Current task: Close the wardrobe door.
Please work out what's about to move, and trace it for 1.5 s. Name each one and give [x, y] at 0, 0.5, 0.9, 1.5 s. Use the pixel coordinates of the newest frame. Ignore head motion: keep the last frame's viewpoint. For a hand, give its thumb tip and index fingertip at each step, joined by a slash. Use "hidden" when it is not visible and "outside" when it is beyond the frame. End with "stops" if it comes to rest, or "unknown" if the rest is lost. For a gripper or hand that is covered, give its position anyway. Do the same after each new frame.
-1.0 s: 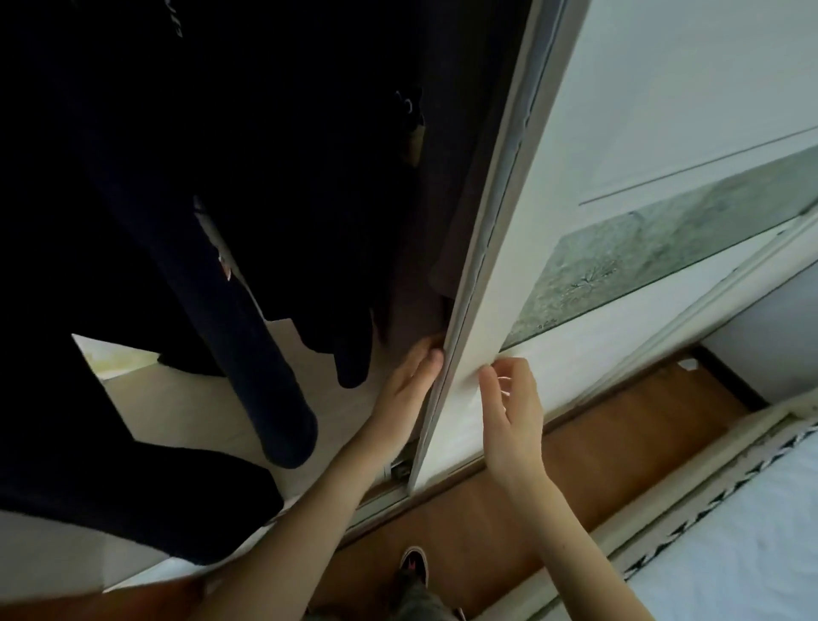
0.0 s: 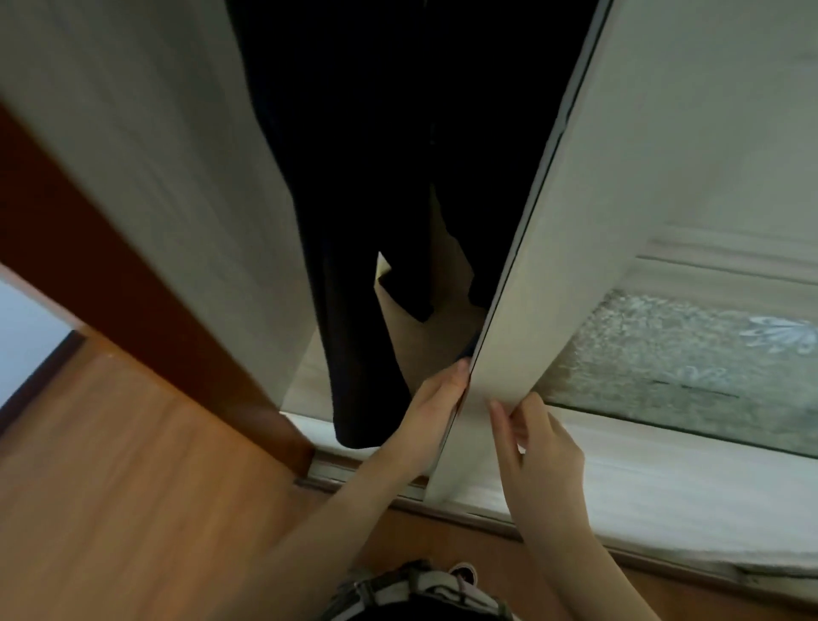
white sliding wardrobe door with patterned glass strip: [677, 346] [443, 301] [346, 271] [288, 256]
left hand: [465, 366]/[499, 375] [154, 355]/[155, 342] [45, 306]/[41, 286] [51, 306]/[60, 287]
right hand: [494, 408]/[499, 420] [336, 381]/[348, 388] [254, 366]/[264, 366] [181, 357]/[177, 333]

